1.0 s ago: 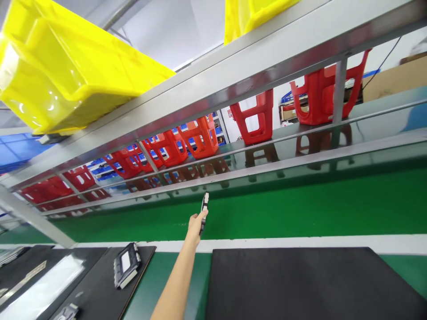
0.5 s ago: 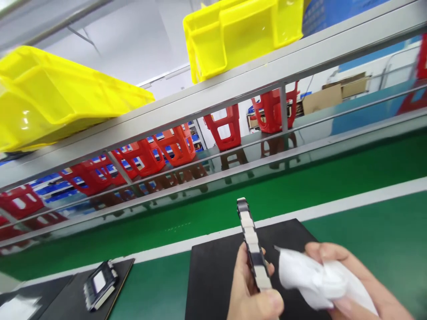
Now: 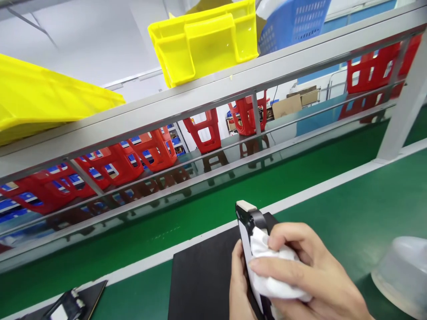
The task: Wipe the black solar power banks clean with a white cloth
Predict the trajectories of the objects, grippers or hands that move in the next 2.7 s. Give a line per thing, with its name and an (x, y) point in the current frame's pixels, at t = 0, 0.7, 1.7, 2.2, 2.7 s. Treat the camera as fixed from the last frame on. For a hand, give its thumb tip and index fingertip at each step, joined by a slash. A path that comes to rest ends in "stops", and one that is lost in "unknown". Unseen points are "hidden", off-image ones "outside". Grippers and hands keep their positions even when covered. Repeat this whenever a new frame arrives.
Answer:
black solar power bank: (236, 252) (248, 260) (231, 272) (232, 269) (233, 267)
white cloth: (277, 269) (246, 233) outside (235, 249) (251, 319)
right hand: (274, 270)/(258, 273) (246, 229)/(226, 228) outside (241, 239)/(225, 245) (268, 309)/(247, 309)

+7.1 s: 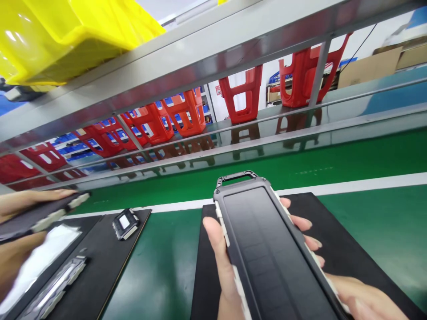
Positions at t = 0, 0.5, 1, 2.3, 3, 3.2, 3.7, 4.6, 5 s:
black solar power bank: (274, 258) (278, 236) (290, 241) (308, 251) (311, 253) (310, 254) (307, 257) (315, 255) (318, 259)
white cloth: hidden hidden (327, 275) (340, 234) (351, 242) (354, 242) (361, 240) (366, 249) (370, 252)
left hand: (206, 216)/(287, 205) (233, 199)/(287, 199) unknown

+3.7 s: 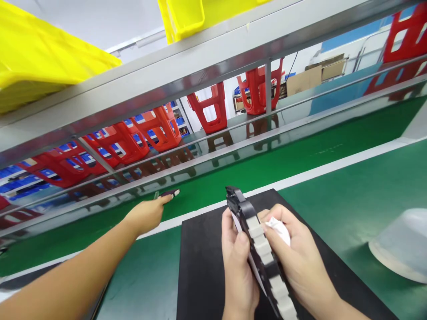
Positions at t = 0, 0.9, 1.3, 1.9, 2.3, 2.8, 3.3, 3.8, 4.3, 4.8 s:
black solar power bank: (260, 253) (258, 251) (260, 254) (255, 244) (254, 244) (242, 236) (242, 233) (233, 238) (251, 251) (255, 249)
white cloth: (279, 231) (280, 237) (279, 240) (275, 236) (267, 210) (281, 258) (281, 237) (271, 272) (246, 231) (247, 224)
left hand: (152, 180)/(173, 176) (237, 219)/(242, 209) (237, 219)/(243, 209) (242, 219)/(232, 210) (242, 215)/(232, 204) (227, 211)/(228, 206) (206, 211)/(249, 201) (199, 216)/(240, 202) (213, 225)/(254, 213) (220, 226)/(247, 216)
right hand: (259, 221)/(267, 234) (257, 225)/(269, 241) (259, 232)/(272, 244) (256, 225)/(261, 237) (248, 202)/(257, 211) (269, 256)/(271, 259) (268, 235)/(272, 236) (281, 275)/(255, 267) (264, 232)/(241, 230) (261, 223)/(241, 222)

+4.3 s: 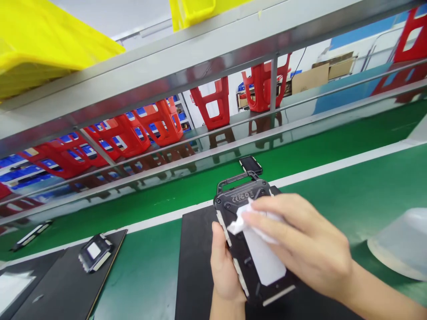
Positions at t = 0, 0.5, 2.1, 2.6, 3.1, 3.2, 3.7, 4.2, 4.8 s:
black solar power bank: (255, 242) (258, 241) (252, 238) (254, 240) (257, 241) (255, 240) (251, 239) (227, 229) (221, 231)
white cloth: (250, 222) (252, 215) (261, 221) (271, 212) (242, 203) (260, 200) (262, 194) (264, 263) (259, 265)
left hand: (217, 216)/(258, 206) (224, 218)/(251, 209) (225, 229)/(242, 220) unknown
right hand: (269, 223)/(246, 221) (266, 214)/(246, 213) (271, 221)/(248, 207) (274, 204)/(258, 190) (267, 221)/(245, 219) (271, 205)/(253, 207) (260, 193)/(249, 203) (279, 259)/(262, 267) (272, 280)/(258, 286)

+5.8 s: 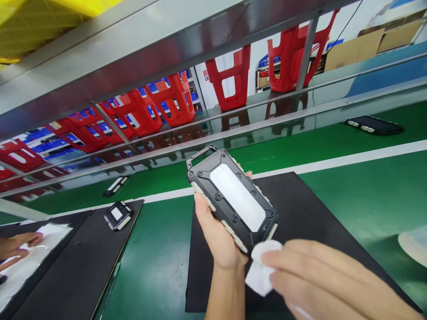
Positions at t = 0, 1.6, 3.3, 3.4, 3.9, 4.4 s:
white cloth: (264, 267) (257, 251) (268, 260) (260, 252) (244, 281) (286, 257)
right hand: (279, 263)/(259, 266) (272, 242)/(250, 254) (286, 281)/(259, 276) (283, 275)/(255, 272) (266, 305)/(246, 302) (300, 271)/(274, 273)

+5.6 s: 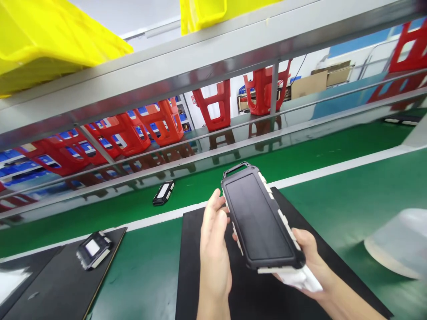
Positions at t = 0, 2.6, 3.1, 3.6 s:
black solar power bank: (260, 219) hidden (260, 109) hidden
white cloth: (300, 279) hidden (338, 203) hidden
black solar power bank: (163, 192) (197, 188) hidden hidden
left hand: (221, 205)/(219, 192) (199, 197)/(184, 187) unknown

